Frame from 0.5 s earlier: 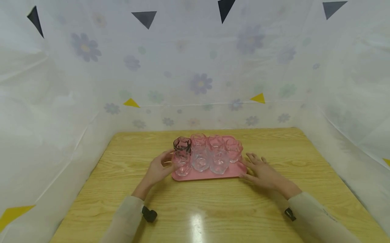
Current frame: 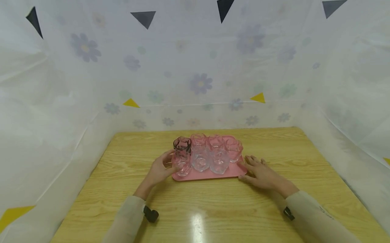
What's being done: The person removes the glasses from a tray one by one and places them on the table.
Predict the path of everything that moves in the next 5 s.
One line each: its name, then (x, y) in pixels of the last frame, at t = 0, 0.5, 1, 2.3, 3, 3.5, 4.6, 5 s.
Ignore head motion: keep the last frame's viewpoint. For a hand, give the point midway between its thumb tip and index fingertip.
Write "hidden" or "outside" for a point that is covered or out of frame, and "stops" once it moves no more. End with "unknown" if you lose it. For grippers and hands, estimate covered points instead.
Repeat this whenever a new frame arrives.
pink faceted glass: (182, 163) (182, 163) (181, 163) (171, 161) (138, 152) (126, 149) (114, 150) (114, 150)
left hand: (180, 158) (181, 158) (183, 160) (171, 156) (138, 145) (125, 143) (115, 145) (114, 145)

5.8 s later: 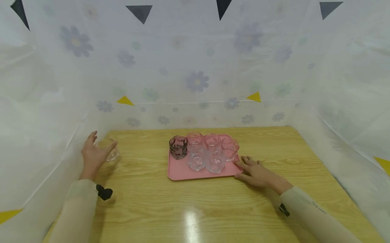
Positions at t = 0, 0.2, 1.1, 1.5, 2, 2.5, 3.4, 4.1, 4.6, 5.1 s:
dark gray faceted glass: (179, 147) (179, 147) (179, 147) (179, 147) (179, 147) (179, 147) (178, 147) (176, 144) (166, 142) (150, 143)
left hand: (108, 136) (116, 134) (160, 140) (170, 143) (175, 144) (178, 144) (181, 144) (179, 141) (168, 138) (152, 140)

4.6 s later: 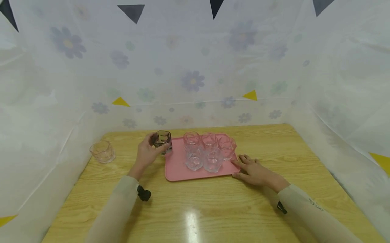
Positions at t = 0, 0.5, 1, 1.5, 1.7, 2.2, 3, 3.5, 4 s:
dark gray faceted glass: (163, 142) (147, 144) (136, 145) (130, 147) (129, 148) (126, 150) stops
left hand: (164, 138) (148, 141) (137, 142) (132, 144) (129, 145) (127, 146) (122, 146) stops

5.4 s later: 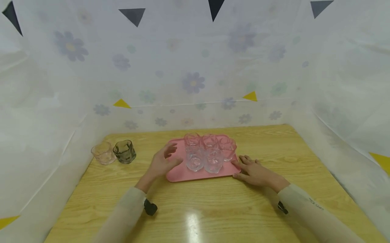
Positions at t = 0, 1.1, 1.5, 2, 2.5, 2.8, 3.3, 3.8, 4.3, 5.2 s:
clear faceted glass: (194, 159) (195, 160) (195, 159) (194, 160) (193, 159) (188, 157) (176, 153) (161, 149) (150, 149) (146, 151)
left hand: (181, 151) (195, 157) (196, 157) (196, 156) (194, 155) (189, 154) (175, 149) (160, 145) (150, 146) (145, 147)

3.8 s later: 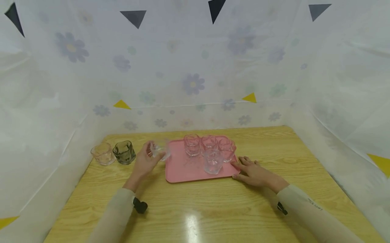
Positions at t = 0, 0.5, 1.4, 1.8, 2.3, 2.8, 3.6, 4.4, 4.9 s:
clear faceted glass: (160, 150) (150, 150) (145, 151) stops
left hand: (160, 146) (150, 146) (144, 148) (144, 149) (143, 149) (143, 150) (146, 141) (177, 143) (186, 143)

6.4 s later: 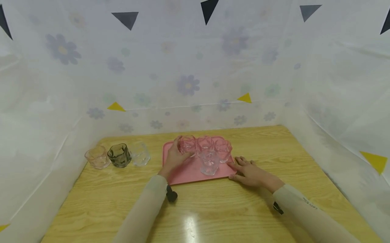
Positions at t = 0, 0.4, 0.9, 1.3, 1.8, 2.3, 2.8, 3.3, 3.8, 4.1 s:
pink faceted glass: (188, 146) (187, 146) (186, 148) (180, 148) (168, 153) (158, 158) (146, 163) (137, 165) (126, 168) (118, 172)
left hand: (189, 143) (190, 142) (189, 144) (184, 145) (172, 149) (161, 154) (149, 158) (139, 162) (128, 165) (120, 167)

